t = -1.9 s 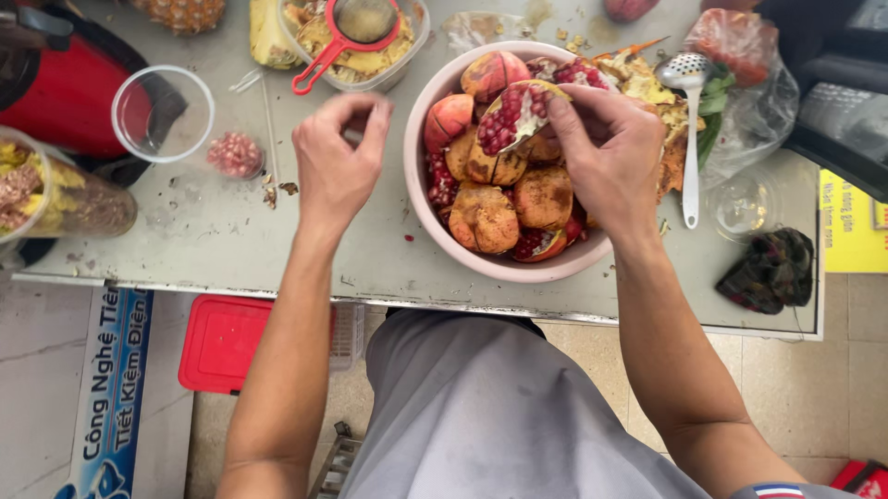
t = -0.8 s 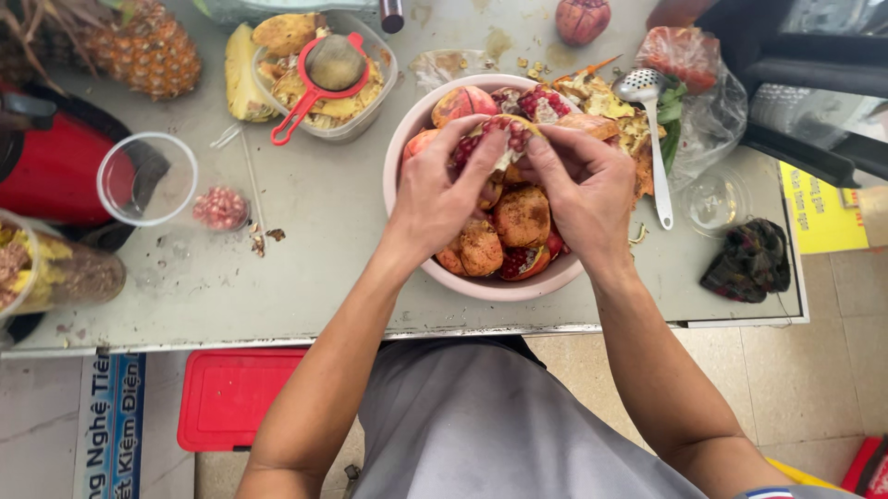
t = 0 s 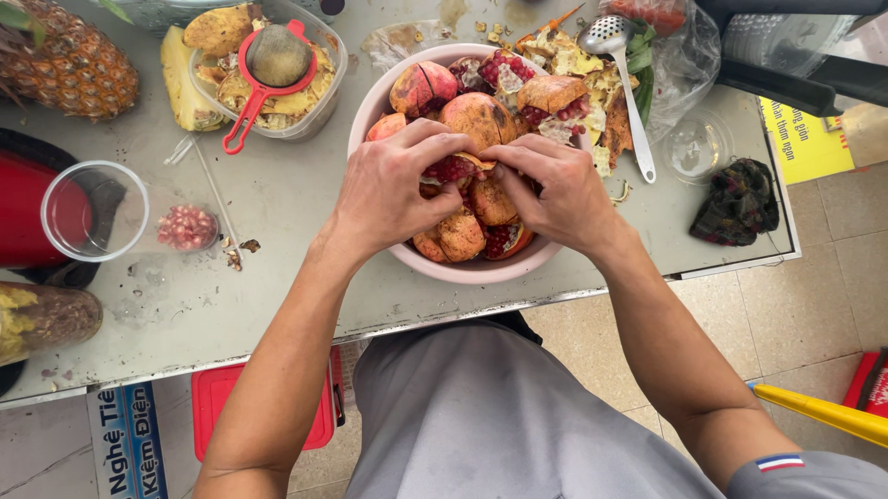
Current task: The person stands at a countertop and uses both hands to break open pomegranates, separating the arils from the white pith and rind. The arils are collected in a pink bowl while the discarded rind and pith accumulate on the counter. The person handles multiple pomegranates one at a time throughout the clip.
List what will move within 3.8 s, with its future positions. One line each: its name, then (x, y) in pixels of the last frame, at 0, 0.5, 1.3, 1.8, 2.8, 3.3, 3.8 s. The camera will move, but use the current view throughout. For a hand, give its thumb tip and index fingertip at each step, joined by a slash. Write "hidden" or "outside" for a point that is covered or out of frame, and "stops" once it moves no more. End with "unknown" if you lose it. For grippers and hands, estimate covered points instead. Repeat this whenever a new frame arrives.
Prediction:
pomegranate wedge with yellow pith: (452, 169) (452, 160) (452, 158) (452, 142) (489, 120) (477, 120) (476, 142)
left hand: (456, 188)/(469, 143) (468, 177)/(459, 137) (465, 166)/(455, 134) (459, 148)/(452, 123) (475, 60)/(490, 107) (449, 68)/(459, 107) (462, 87)/(465, 136)
right hand: (500, 172)/(487, 152) (488, 170)/(487, 151) (489, 169)/(484, 145) (488, 151)/(482, 126) (519, 111)/(495, 124) (512, 123)/(511, 104) (496, 137)/(489, 118)

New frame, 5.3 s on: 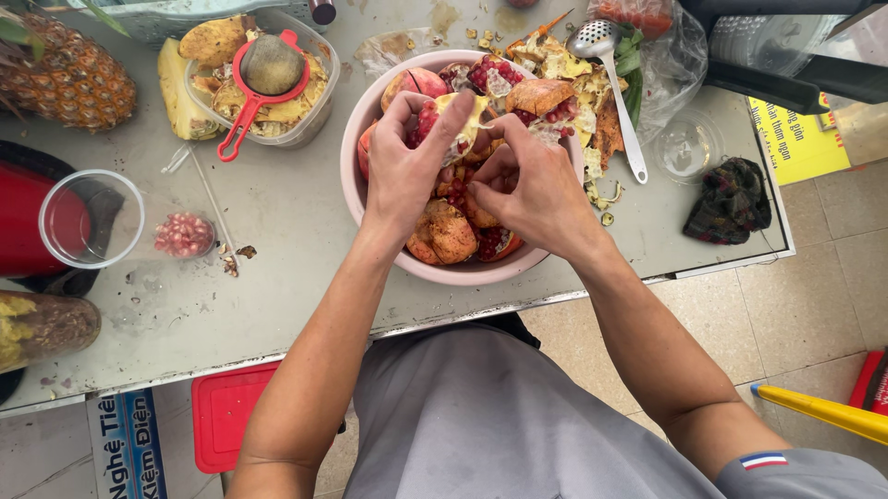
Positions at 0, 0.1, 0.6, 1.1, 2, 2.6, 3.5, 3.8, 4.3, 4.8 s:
pomegranate wedge with yellow pith: (447, 122) (451, 127) (504, 127) (535, 75) (429, 100) stops
pomegranate chunk with orange rind and white membrane: (541, 100) (541, 100) (541, 100) (541, 100) (541, 100) (547, 103) (488, 101) (503, 101) (519, 108) (552, 101)
left hand: (449, 92)/(448, 120) (426, 96)/(447, 113) (515, 168)/(495, 97) (537, 108)/(522, 39) (443, 120)/(400, 72) (551, 102)/(530, 89) (501, 86)/(490, 50) (514, 75)/(491, 57) (518, 77)/(502, 66) (557, 78)/(545, 84)
right hand: (477, 187)/(484, 143) (485, 177)/(479, 158) (655, 91)/(659, 78) (627, 96)/(625, 80) (601, 95)/(598, 63) (573, 115)/(579, 83) (538, 114)/(520, 102) (575, 88)/(522, 78) (637, 105)/(614, 111) (640, 247)/(640, 234)

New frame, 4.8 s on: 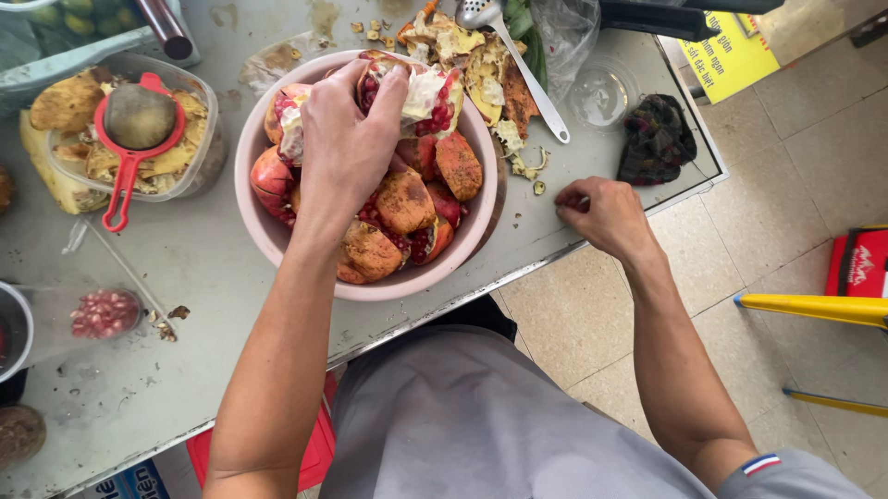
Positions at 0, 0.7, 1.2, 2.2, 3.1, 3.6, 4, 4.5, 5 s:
pomegranate chunk with orange rind and white membrane: (413, 97) (303, 96) (173, 107) (210, 237) (218, 236) stops
pomegranate piece with orange rind and red arils: (459, 165) (459, 165) (459, 165) (429, 143) (396, 122) (382, 138) (384, 147) (379, 146) (390, 147)
left hand: (400, 77)/(399, 83) (257, 69)/(285, 80) (108, 85)/(158, 96) (157, 208)/(158, 222) (383, 139)/(366, 101) (381, 142)/(363, 120) (377, 156)/(368, 118) (381, 146)/(360, 119) (388, 153)/(383, 114)
right hand: (564, 212)/(561, 200) (439, 98)/(439, 75) (423, 113)/(413, 93) (419, 187)/(394, 96) (418, 110)/(411, 99) (413, 129)/(405, 91) (421, 125)/(412, 125) (423, 143)/(414, 125) (428, 130)/(423, 125)

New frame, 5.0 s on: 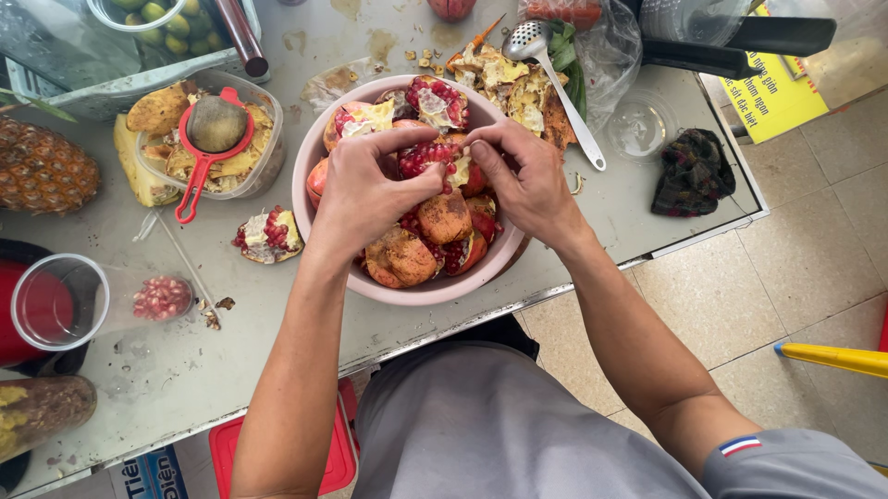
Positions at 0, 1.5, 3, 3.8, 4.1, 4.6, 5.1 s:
pomegranate piece with orange rind and red arils: (436, 161) (432, 143) (434, 140) (429, 141) (428, 141) (428, 141) (422, 127)
left hand: (439, 169)/(436, 131) (449, 168)/(430, 117) (440, 164)/(422, 105) (431, 167)/(416, 103) (433, 167)/(418, 106) (432, 165)/(414, 110) (424, 144)/(398, 95)
right hand: (476, 148)/(471, 142) (454, 149)/(450, 123) (475, 152)/(470, 129) (461, 147)/(460, 131) (463, 142)/(463, 129) (469, 143)/(470, 131) (473, 155)/(472, 134)

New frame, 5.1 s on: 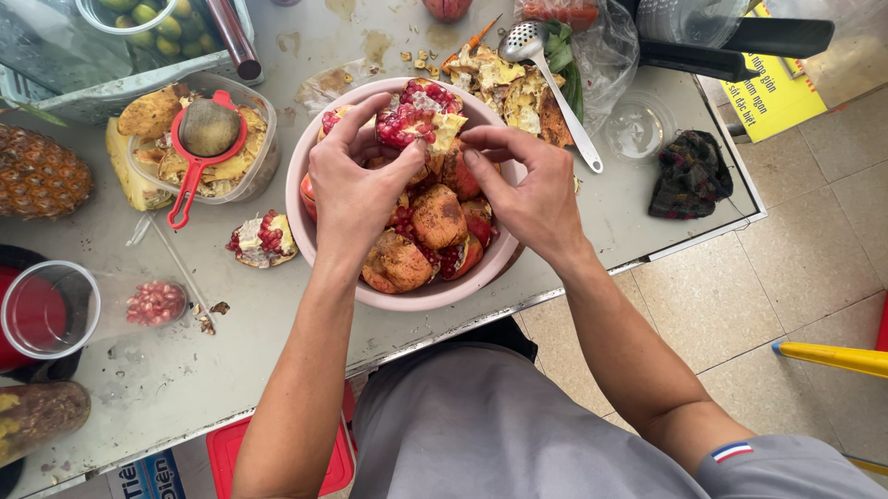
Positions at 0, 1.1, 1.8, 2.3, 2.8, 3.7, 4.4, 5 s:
pomegranate piece with orange rind and red arils: (418, 129) (421, 139) (428, 130) (429, 126) (444, 138) stops
left hand: (420, 146)/(394, 97) (439, 165)/(415, 107) (443, 154)/(416, 98) (434, 151)/(413, 88) (444, 166)/(437, 91) (441, 162)/(435, 99) (436, 155)/(427, 94) (443, 158)/(435, 100)
right hand: (470, 156)/(469, 135) (452, 143)/(454, 129) (467, 166)/(466, 148) (481, 138)/(484, 123) (469, 126)/(465, 118) (476, 138)/(467, 137) (481, 151)/(475, 136) (472, 146)/(469, 130)

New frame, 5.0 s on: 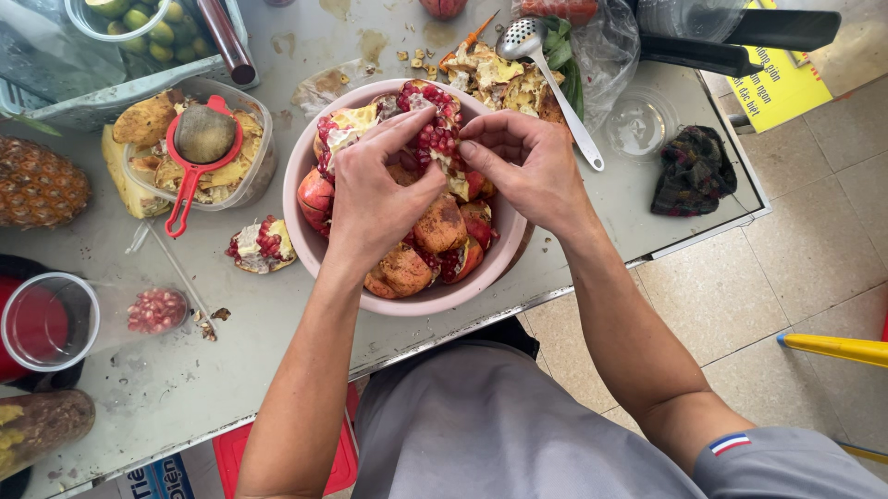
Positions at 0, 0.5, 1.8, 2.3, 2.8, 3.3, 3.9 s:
right hand: (467, 150)/(464, 134) (473, 145)/(465, 134) (466, 156)/(460, 134) (470, 156)/(465, 137) (479, 146)/(471, 140) (473, 159)/(470, 126) (525, 97)/(525, 77)

